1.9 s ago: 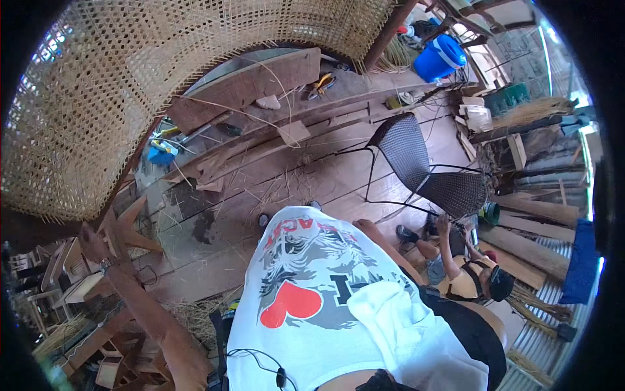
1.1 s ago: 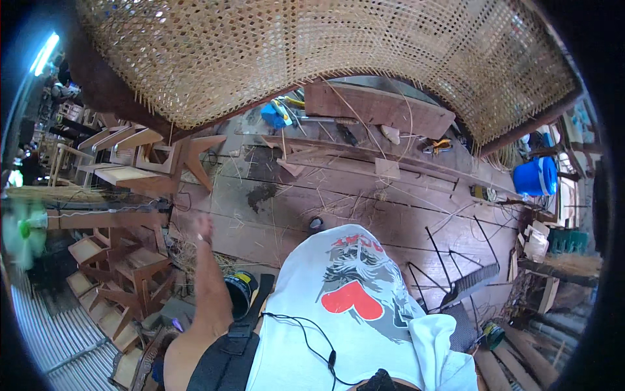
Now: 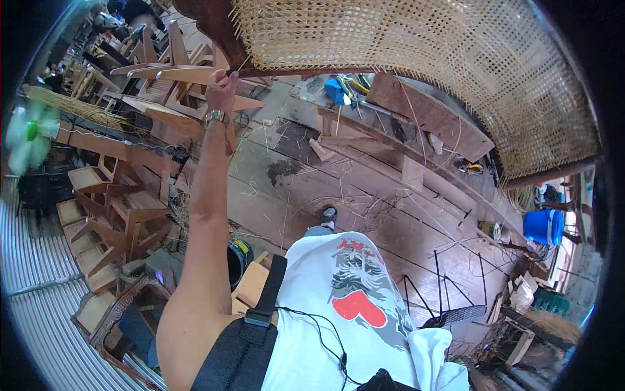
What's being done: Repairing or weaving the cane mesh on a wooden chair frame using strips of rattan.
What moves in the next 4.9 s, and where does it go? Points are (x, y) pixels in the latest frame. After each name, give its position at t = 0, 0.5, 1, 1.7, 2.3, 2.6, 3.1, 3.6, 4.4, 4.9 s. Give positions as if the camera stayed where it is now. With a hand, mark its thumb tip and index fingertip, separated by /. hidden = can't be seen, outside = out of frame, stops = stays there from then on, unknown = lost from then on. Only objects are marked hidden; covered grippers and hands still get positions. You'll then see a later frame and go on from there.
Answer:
short rattan strip: (242, 65) (237, 63) (230, 70) (236, 72) (244, 75) (247, 77) (247, 72) (241, 74) (241, 62) (242, 63)
left hand: (236, 73)/(223, 74) (237, 85)/(230, 83) (233, 84)/(221, 73) (233, 87)/(234, 83) (238, 92)/(237, 94) (240, 98)/(239, 100) (230, 107)/(238, 108) (238, 87)/(245, 85) (226, 72)/(232, 71) (220, 70)/(227, 68)
right hand: (395, 284)/(399, 282) (379, 308)/(380, 307) (345, 299)/(348, 300) (318, 269)/(316, 275) (321, 192)/(318, 194) (285, 146)/(283, 146) (240, 87)/(241, 87) (229, 95)/(227, 98) (246, 74)/(247, 74) (252, 74)/(255, 76)

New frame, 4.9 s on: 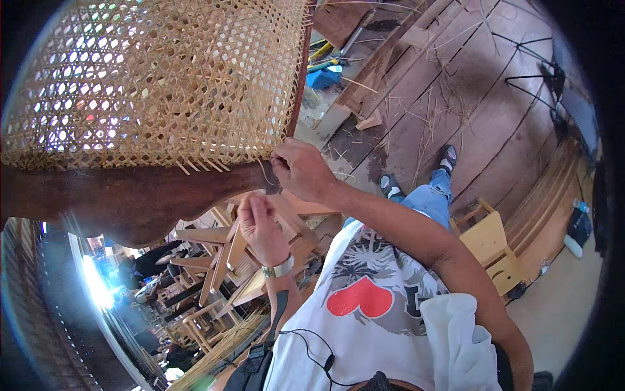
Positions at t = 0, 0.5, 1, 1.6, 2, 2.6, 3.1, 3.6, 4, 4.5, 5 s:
left hand: (259, 201)/(258, 192) (238, 163)/(238, 148) (255, 160)/(249, 142) (257, 160)/(258, 149) (268, 177)/(271, 152) (246, 184)/(260, 155) (261, 150)/(252, 132) (261, 149)/(252, 133) (264, 143)/(264, 134) (267, 142)/(261, 130) (264, 133)/(264, 126)
right hand: (279, 164)/(282, 160) (277, 160)/(281, 155) (280, 152)/(283, 147) (284, 151)/(281, 145) (291, 150)/(285, 143) (287, 150)/(284, 144) (290, 147)/(289, 144) (287, 150)/(286, 145) (285, 147)/(284, 145) (291, 149)/(290, 145) (293, 140)/(291, 137)

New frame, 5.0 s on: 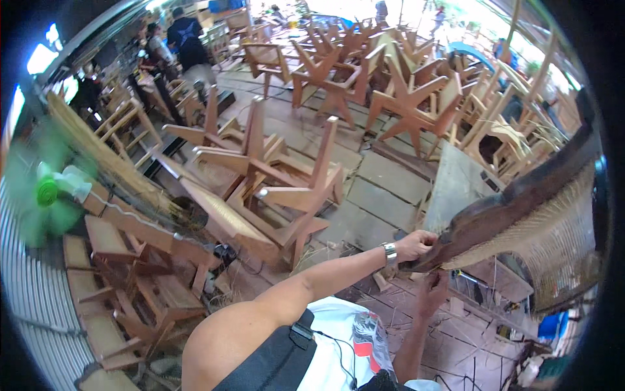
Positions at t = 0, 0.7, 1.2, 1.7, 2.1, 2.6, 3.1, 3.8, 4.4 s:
left hand: (438, 252)/(442, 251) (440, 251)/(445, 250) (439, 251)/(446, 247) (438, 255)/(445, 253) (435, 255)/(442, 249) (424, 261)/(431, 248) (424, 264)/(433, 248) (401, 257)/(412, 254) (411, 248)/(418, 232)

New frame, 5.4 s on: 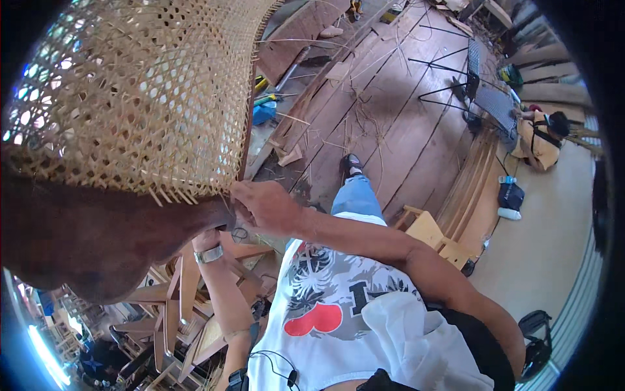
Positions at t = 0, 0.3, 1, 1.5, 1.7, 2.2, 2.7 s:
left hand: (208, 191)/(205, 180) (230, 248)/(225, 236) (227, 218)/(227, 212) (259, 251)/(265, 246) (277, 244)/(283, 240) (295, 214)/(298, 214) (287, 123)/(286, 125)
right hand: (239, 206)/(241, 196) (271, 180)/(276, 187) (380, 55)/(381, 56) (366, 118)/(366, 118) (335, 91)/(334, 86) (329, 76)/(325, 61) (354, 74)/(355, 57)

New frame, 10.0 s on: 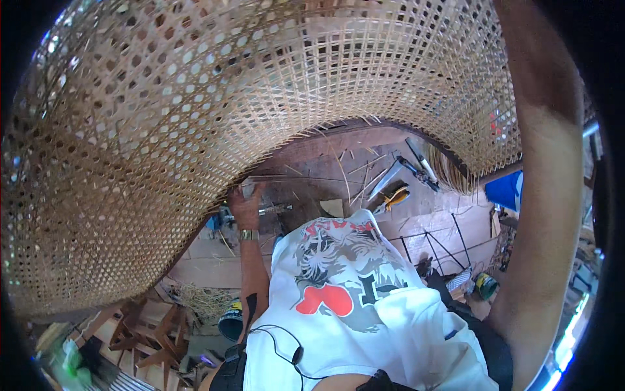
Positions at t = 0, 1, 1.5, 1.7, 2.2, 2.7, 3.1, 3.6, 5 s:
wooden chair frame with woven cane mesh: (234, 88) (261, 52) (268, 42) (268, 48) (282, 62) (285, 62) (266, 56) (265, 67) (265, 67)
left hand: (259, 184)/(242, 176) (234, 187)/(226, 178) (239, 158)/(239, 150) (237, 162)/(238, 155) (196, 243)/(201, 218) (138, 253)/(129, 243) (130, 253)/(128, 231) (161, 252)/(173, 240) (141, 298)/(145, 288)

